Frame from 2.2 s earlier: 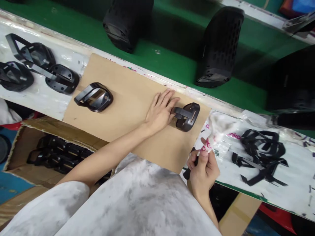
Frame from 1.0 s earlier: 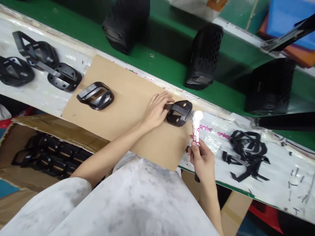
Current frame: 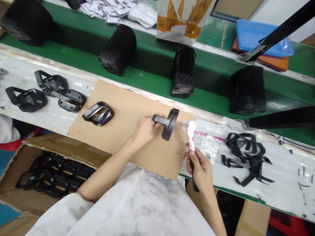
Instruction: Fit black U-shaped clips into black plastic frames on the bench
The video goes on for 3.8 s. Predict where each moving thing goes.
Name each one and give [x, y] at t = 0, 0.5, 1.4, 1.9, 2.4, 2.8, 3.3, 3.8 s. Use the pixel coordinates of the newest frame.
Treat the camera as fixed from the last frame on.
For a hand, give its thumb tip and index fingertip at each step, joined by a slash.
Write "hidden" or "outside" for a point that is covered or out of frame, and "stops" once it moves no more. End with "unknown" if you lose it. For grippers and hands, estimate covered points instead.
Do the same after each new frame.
hammer with white-wrapped head: [191, 147] [190, 144] [190, 138] stops
black plastic frame with handle: [168, 124] [171, 119] [166, 119] [164, 114] [183, 126] [181, 127] [184, 133] [180, 131]
left hand: [160, 119]/[163, 122] [161, 117]/[163, 108] [158, 115]/[162, 111] [166, 118]/[162, 130] [165, 126]/[167, 137] [163, 130]/[167, 137] [165, 132]/[166, 141] [161, 131]/[167, 140]
right hand: [190, 150]/[184, 151] [188, 145]/[191, 135] [187, 143]/[191, 134] [184, 142]/[189, 129] [179, 144]/[178, 144] [178, 146]/[177, 146] [176, 150]/[174, 151] [175, 148]/[174, 149]

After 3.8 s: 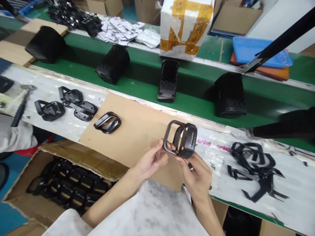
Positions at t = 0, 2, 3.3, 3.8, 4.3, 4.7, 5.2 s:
black plastic frame with handle: [181, 140] [31, 96] hidden [56, 110] stops
black plastic frame with handle: hidden hidden hidden [173, 142] [171, 149] [176, 154] [180, 160]
black U-shaped clip: hidden hidden [257, 148] [185, 133] [175, 148] [167, 147] [170, 155]
left hand: [164, 139]/[169, 147] [47, 90]/[43, 94] unknown

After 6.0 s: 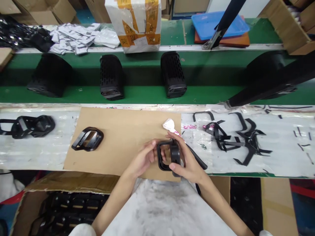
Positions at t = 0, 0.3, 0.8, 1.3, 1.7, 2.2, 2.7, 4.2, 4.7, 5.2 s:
hammer with white-wrapped head: [182, 140] [182, 140] [182, 140] [182, 140] [182, 140] [179, 141] [172, 147] [170, 145] [175, 137] [178, 131]
black plastic frame with handle: [170, 157] [169, 161] [174, 148] [173, 148] [157, 143] [154, 127] [160, 127] hidden [163, 133] [164, 128]
black U-shaped clip: [159, 155] [157, 161] [160, 146] [160, 147] [147, 137] [146, 126] [152, 125] hidden [154, 133] [156, 125]
left hand: [158, 141]/[163, 145] [156, 147]/[156, 156] [156, 154]/[162, 157] [158, 155]/[162, 160] [152, 142]/[150, 146] [146, 127]/[148, 115] [148, 127]/[150, 116] unknown
right hand: [167, 164]/[169, 134] [169, 171]/[163, 141] [181, 151]/[175, 127] unknown

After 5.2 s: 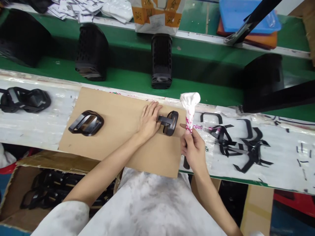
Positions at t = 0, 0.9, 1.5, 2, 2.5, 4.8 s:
hammer with white-wrapped head: [189, 130] [192, 147] [190, 141] [193, 145] [190, 144] [181, 141]
black plastic frame with handle: [169, 123] [172, 123] [164, 121] [164, 129] [170, 126] hidden
black plastic frame with handle: [87, 123] [87, 123] [87, 123] [87, 123] [87, 123] [124, 126]
black U-shaped clip: [161, 119] [163, 119] [152, 115] [148, 121] [154, 125] hidden
left hand: [160, 118]/[162, 107] [160, 116]/[162, 103] [159, 116]/[164, 116] [167, 130]/[165, 131] [161, 156]/[158, 142] [134, 128]/[131, 123]
right hand: [186, 130]/[179, 127] [189, 147]/[181, 155] [177, 145]/[179, 145] [171, 150]/[174, 140] [172, 146]/[174, 149] [229, 127]/[226, 137]

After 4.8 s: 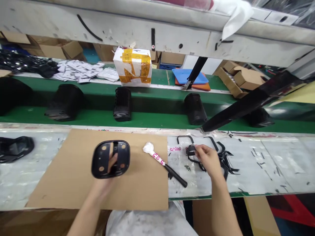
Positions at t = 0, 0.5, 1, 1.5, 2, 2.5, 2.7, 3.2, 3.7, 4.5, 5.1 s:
black plastic frame with handle: [111, 159] [140, 158] [141, 159] [142, 162] [143, 166] [144, 170] [147, 172] [154, 173] [154, 171] [154, 168] [155, 173]
black U-shaped clip: [191, 151] [167, 143] [141, 158] [139, 163] [140, 165] [136, 168] [137, 170] [142, 174] [143, 171] [143, 168] [143, 175]
left hand: [120, 159]/[118, 155] [142, 153]/[143, 150] [139, 153]/[141, 153] [138, 154]/[143, 157] unknown
right hand: [193, 144]/[196, 153] [176, 154]/[172, 153] [149, 174]/[140, 172] [150, 176]/[140, 172] [148, 180]/[140, 177] [148, 181]/[143, 180] [148, 181]/[159, 149] [150, 179]/[153, 154] [152, 179]/[155, 154] [150, 175]/[153, 152] [149, 180]/[151, 154]

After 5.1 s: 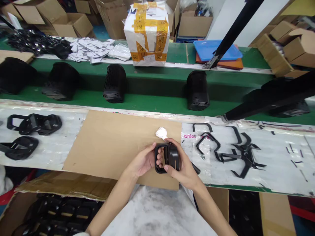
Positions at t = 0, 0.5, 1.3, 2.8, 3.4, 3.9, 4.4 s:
black plastic frame with handle: [168, 158] [170, 162] [176, 151] [166, 157] [167, 154] [142, 130] [162, 131]
black U-shaped clip: [157, 158] [157, 162] [164, 149] [154, 158] [155, 153] [133, 129] [155, 130]
left hand: [158, 141]/[159, 152] [159, 148]/[158, 157] [162, 152]/[166, 156] [156, 144]/[156, 152] [155, 145]/[159, 152] [141, 131]/[141, 131] [154, 132]/[153, 119]
right hand: [163, 164]/[165, 139] [168, 170]/[166, 142] [173, 154]/[179, 134] [162, 166]/[164, 138] [161, 162]/[166, 138] [171, 153]/[174, 144] [173, 155]/[172, 159]

